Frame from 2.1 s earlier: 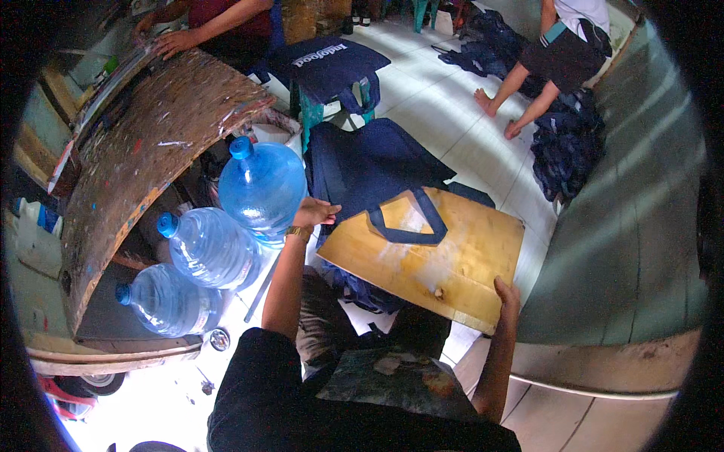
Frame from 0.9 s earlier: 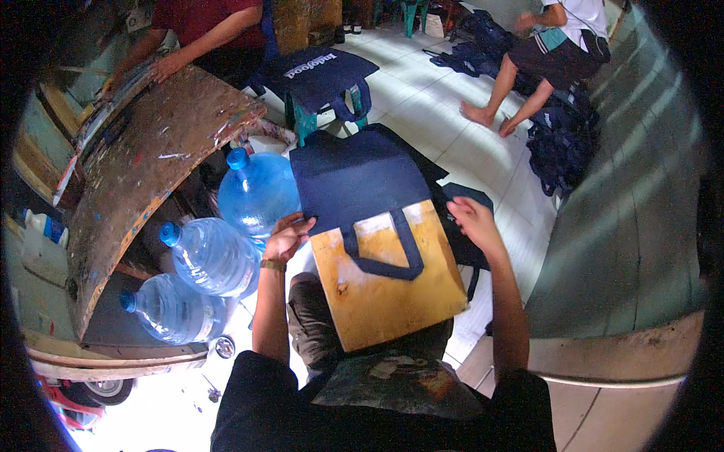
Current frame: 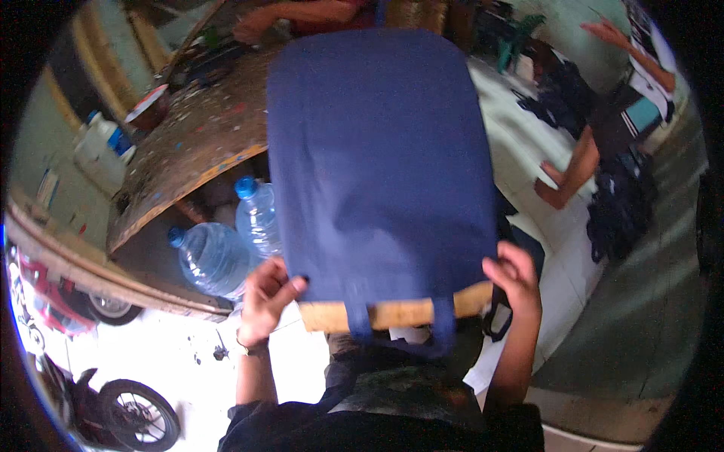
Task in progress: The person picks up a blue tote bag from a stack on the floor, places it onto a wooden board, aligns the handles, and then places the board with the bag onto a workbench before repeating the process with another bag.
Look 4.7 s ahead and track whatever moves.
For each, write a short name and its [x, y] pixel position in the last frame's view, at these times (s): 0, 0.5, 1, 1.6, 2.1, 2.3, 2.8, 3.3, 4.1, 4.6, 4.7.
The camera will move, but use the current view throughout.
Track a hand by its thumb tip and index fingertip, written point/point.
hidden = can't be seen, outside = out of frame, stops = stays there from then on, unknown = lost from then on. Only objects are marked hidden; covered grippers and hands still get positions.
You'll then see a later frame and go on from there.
yellow wooden board: [394, 313] [219, 192] [199, 178] [185, 190] [185, 190] [185, 190] [185, 190] hidden hidden hidden hidden
brown board with green print: hidden hidden hidden hidden [404, 122] [517, 215] [572, 212] [600, 252] [593, 259] [485, 256] [487, 256]
navy tote bag: [379, 169] [252, 126] [242, 117] [208, 64] stops
navy tote bag: hidden [186, 68] [186, 68] [186, 68] [287, 121] [434, 130] [437, 56] [415, 77] stops
left hand: [302, 281]/[297, 274] [180, 198]/[160, 188] [196, 199]/[186, 184] [370, 311]/[373, 306] [339, 225]/[341, 197] [433, 208]/[430, 204] [418, 75]/[420, 75] [472, 199]/[470, 182] [470, 178]/[466, 177] [467, 191]/[470, 186] [449, 185]/[445, 173]
right hand: [486, 264]/[491, 259] [313, 117]/[321, 106] [310, 166]/[313, 157] [371, 86]/[340, 101] [402, 153]/[394, 155] [497, 246]/[486, 243] [577, 301]/[579, 294] [599, 341]/[607, 334] [613, 348]/[614, 341] [545, 303]/[540, 297] [541, 297]/[537, 290]

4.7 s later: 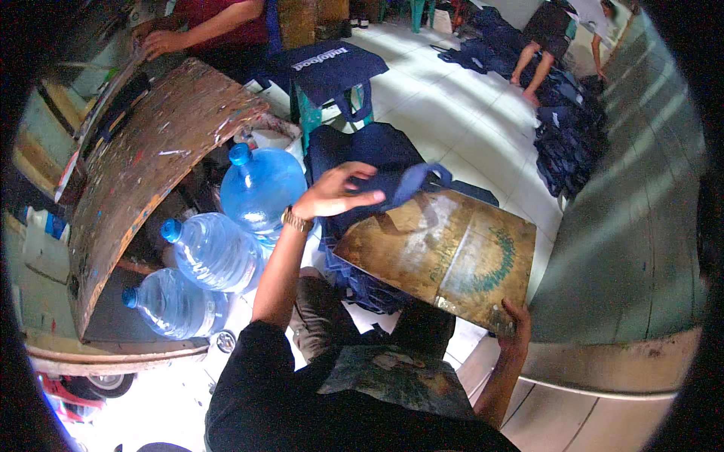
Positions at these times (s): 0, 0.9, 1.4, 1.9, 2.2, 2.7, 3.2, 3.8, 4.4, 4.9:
yellow wooden board: hidden hidden hidden hidden hidden hidden hidden [46, 157] [517, 172] [488, 158]
brown board with green print: [441, 258] [464, 241] [441, 236] [389, 269] [379, 302] [343, 330] [164, 247] [174, 222] stops
navy tote bag: [119, 111] [119, 111] [119, 111] [119, 111] [119, 111] [119, 111] [119, 111] [185, 128] [397, 96] [416, 103]
navy tote bag: [368, 164] [365, 168] [363, 165] [364, 171] [364, 187] [296, 182] [161, 176] [126, 106] stops
left hand: [377, 192]/[372, 175] [343, 209]/[342, 214] [344, 208]/[347, 207] [317, 208]/[311, 204] [299, 237]/[300, 227] [246, 324]/[236, 332] [129, 287]/[101, 274] [150, 300]/[141, 275] [159, 296]/[157, 277] [387, 125]/[399, 133]
right hand: [510, 302]/[505, 290] [508, 293]/[505, 283] [456, 283]/[455, 274] [499, 255]/[493, 269] [439, 219]/[440, 229] [425, 273]/[419, 246] [211, 160]/[226, 153] [268, 32]/[264, 50] [521, 194]/[512, 178] [474, 187]/[465, 177]

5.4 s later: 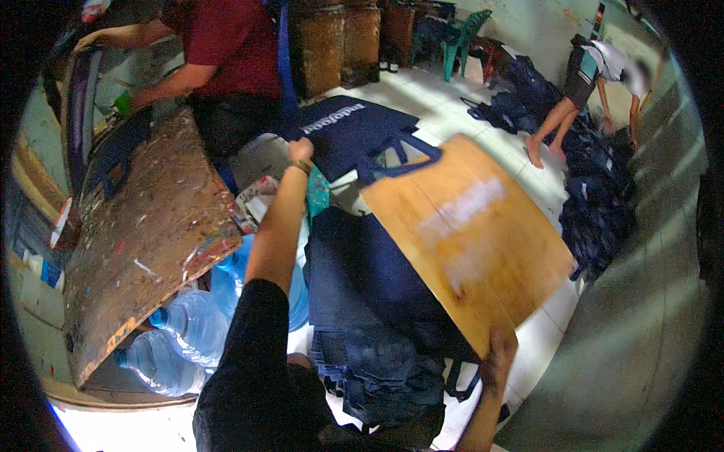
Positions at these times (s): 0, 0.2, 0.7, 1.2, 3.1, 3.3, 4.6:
yellow wooden board: [469, 237] [500, 312] [568, 366] [500, 391] [444, 358] [443, 359] [357, 415]
navy tote bag: [345, 130] [364, 148] [339, 158] stops
navy tote bag: hidden hidden hidden [379, 291] [377, 263] [375, 261] [359, 321]
left hand: [302, 138]/[299, 142] [324, 143]/[314, 147] [396, 372]/[397, 354] [388, 291]/[383, 289] [342, 287]/[342, 292] [339, 287]/[340, 291] [287, 341]/[287, 329]
right hand: [493, 331]/[500, 316] [512, 401]/[520, 385] outside/[558, 439] outside [476, 408]/[480, 396] [475, 408]/[478, 396] [430, 350]/[433, 350]

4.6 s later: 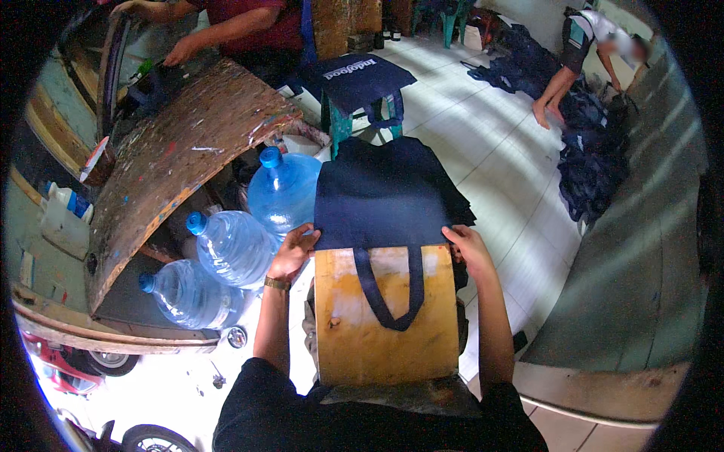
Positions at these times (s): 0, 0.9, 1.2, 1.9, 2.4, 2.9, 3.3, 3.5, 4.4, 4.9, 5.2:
yellow wooden board: [387, 303] [358, 369] [316, 386] [216, 283] [203, 226] [204, 194] [197, 203] stops
brown board with green print: hidden [256, 109] [256, 109] [418, 150] [562, 247] [547, 240] [548, 245] [555, 221] [590, 241] [560, 242] [561, 235]
navy tote bag: [153, 90] [153, 90] [153, 90] [326, 116] [511, 169] [521, 183] [519, 222] [510, 215] [453, 144] stops
navy tote bag: [382, 201] [385, 235] [358, 248] [168, 205] [188, 178] [198, 150] [191, 150] stops
left hand: [316, 236]/[315, 227] [317, 356]/[315, 331] [280, 369]/[277, 358] [140, 307]/[144, 300] [134, 270]/[143, 262] [149, 237]/[144, 241] [505, 260]/[504, 278] [511, 260]/[505, 247] [437, 239]/[432, 225] [404, 212]/[387, 210] [399, 190]/[393, 193]
right hand: [446, 229]/[448, 234] [459, 347]/[466, 339] [472, 223]/[467, 221] [435, 169]/[433, 170] [528, 265]/[526, 260] [516, 245]/[517, 245] [531, 249]/[526, 254] [546, 241]/[543, 249] [611, 327]/[613, 325] [621, 325]/[629, 310] [627, 309]/[632, 302]

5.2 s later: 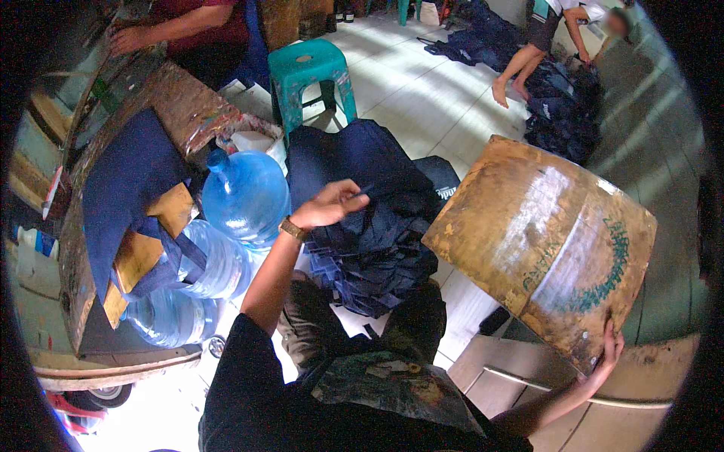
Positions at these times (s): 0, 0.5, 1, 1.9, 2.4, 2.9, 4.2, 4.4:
brown board with green print: [545, 249] [406, 235] [401, 233] [392, 228] [366, 298] [366, 352] [129, 254] [129, 254]
navy tote bag: [356, 167] [341, 150] [344, 160] [345, 155] [348, 181] [353, 231] [95, 230] [87, 236]
left hand: [368, 202]/[361, 203] [375, 173]/[370, 176] [316, 198]/[305, 211] [320, 187]/[319, 193] [285, 241]/[284, 234] [289, 327]/[287, 310] [137, 292]/[113, 260] [135, 286]/[118, 254]
right hand: [607, 332]/[612, 322] [482, 260]/[474, 258] [468, 260]/[463, 256] [381, 268]/[374, 265] [427, 204]/[427, 209] [444, 309]/[449, 308] [178, 284]/[160, 270] [206, 329]/[202, 312]

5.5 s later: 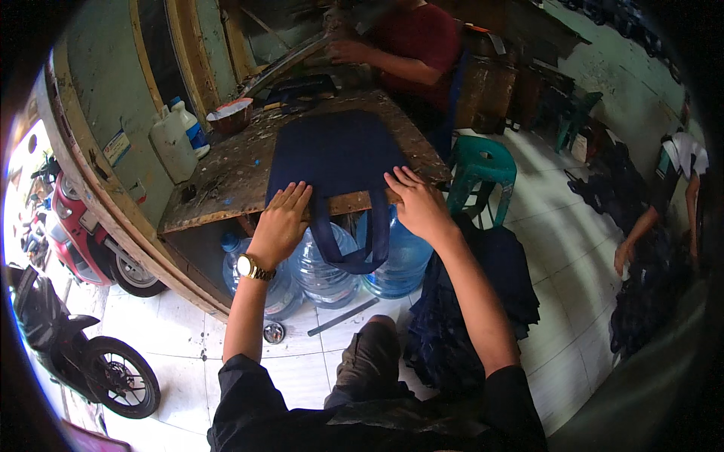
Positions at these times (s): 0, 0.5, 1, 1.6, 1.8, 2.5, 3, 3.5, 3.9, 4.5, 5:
yellow wooden board: hidden hidden hidden [473, 203] [546, 295] [592, 378] [600, 380] [506, 356] [497, 344] [508, 339] [491, 327]
navy tote bag: [300, 88] [300, 88] [300, 88] [363, 174] [471, 214] [612, 229] [612, 229] hidden hidden hidden hidden
navy tote bag: hidden hidden hidden hidden hidden hidden [503, 270] [507, 261] [485, 261] [479, 254] [480, 253]
left hand: [304, 220]/[307, 186] [297, 224]/[301, 188] [390, 363]/[399, 354] [420, 294]/[415, 266] [471, 292]/[471, 277] [563, 247]/[566, 250] [489, 321]/[488, 317] [527, 263]/[520, 263] [458, 261]/[441, 257] [447, 264]/[436, 265] [454, 267]/[447, 269]
right hand: [400, 200]/[391, 174] [400, 205]/[394, 177] [402, 171]/[386, 163] [483, 206]/[474, 200] [522, 316]/[521, 307] outside [565, 451]/[565, 447] [552, 418]/[550, 412] [532, 381]/[528, 378] [529, 381]/[528, 376] [481, 368]/[476, 363]

